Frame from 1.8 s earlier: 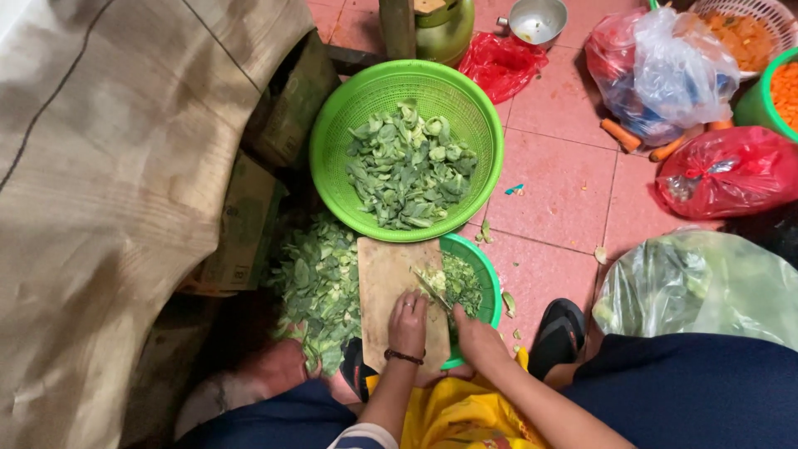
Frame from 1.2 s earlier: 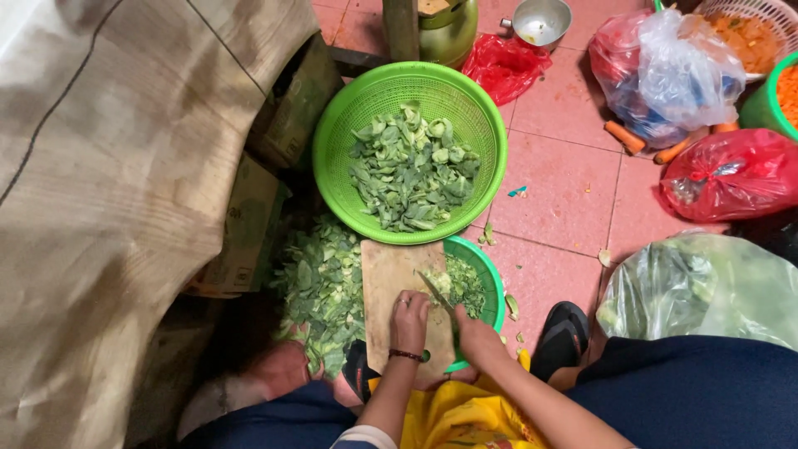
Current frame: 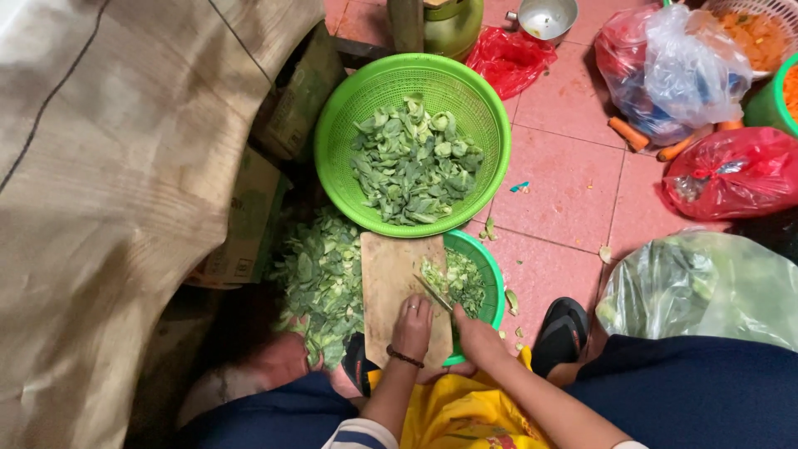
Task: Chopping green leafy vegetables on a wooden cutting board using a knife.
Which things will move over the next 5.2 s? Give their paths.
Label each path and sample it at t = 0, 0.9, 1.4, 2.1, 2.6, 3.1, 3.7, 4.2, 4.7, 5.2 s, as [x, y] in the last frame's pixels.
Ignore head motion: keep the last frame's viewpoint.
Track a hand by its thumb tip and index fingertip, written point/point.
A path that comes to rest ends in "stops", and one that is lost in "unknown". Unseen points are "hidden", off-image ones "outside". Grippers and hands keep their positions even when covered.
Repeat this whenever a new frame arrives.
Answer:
kitchen knife: [438, 296] [443, 310] [440, 305] [441, 316] [431, 305] [432, 312] [430, 310] [445, 308] [441, 294] [435, 303]
left hand: [437, 309]/[430, 300] [423, 301]/[421, 296] [422, 306]/[421, 299] [421, 309]/[415, 300] [418, 310]/[414, 302] [416, 311]/[414, 308] [416, 311]/[414, 307] [427, 303]/[424, 298] [421, 303]/[419, 292] [416, 298]/[417, 297]
right hand: [465, 329]/[461, 318] [469, 346]/[468, 325] [469, 335]/[465, 316] [455, 371]/[460, 329] [459, 343]/[455, 323] [460, 351]/[457, 328] [458, 351]/[455, 328] [462, 356]/[466, 329] [463, 331]/[460, 315] [461, 337]/[460, 322]

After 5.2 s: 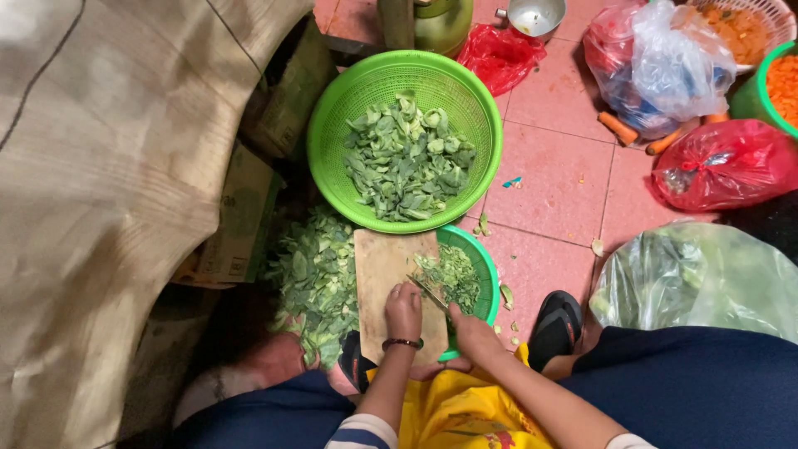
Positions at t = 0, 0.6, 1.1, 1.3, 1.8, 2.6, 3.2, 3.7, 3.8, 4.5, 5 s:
kitchen knife: [433, 297] [432, 295] [431, 296] [434, 301] [432, 302] [433, 307] [455, 299] [452, 297] [455, 302] [489, 307] [501, 317]
wooden cutting board: [399, 297] [399, 297] [399, 297] [399, 297] [399, 297] [401, 303] [368, 308] [382, 307] [383, 302] [431, 313] [431, 313]
left hand: [414, 291]/[414, 291] [418, 296]/[417, 295] [413, 295]/[415, 291] [411, 296]/[411, 287] [408, 293]/[407, 292] [393, 300]/[398, 297] [334, 304]/[332, 306] [347, 306]/[342, 310] [349, 303]/[343, 307] [414, 218]/[408, 218] [442, 218]/[453, 192]
right hand: [459, 330]/[458, 316] [456, 338]/[455, 312] [458, 345]/[457, 315] [452, 356]/[458, 320] [453, 358]/[458, 319] [453, 352]/[454, 325] [465, 327]/[469, 315] [467, 318]/[468, 312] [492, 324]/[491, 318] [530, 321]/[525, 312] [527, 331]/[532, 315]

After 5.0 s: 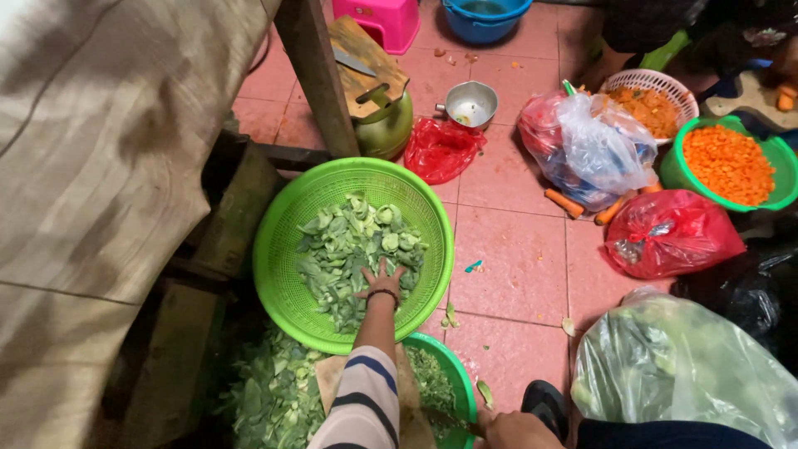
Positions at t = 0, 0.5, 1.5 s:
handful of green leaves: hidden [338, 266] [369, 251]
left hand: [394, 300]/[405, 268] [341, 280]/[341, 260] [380, 273]/[373, 257]

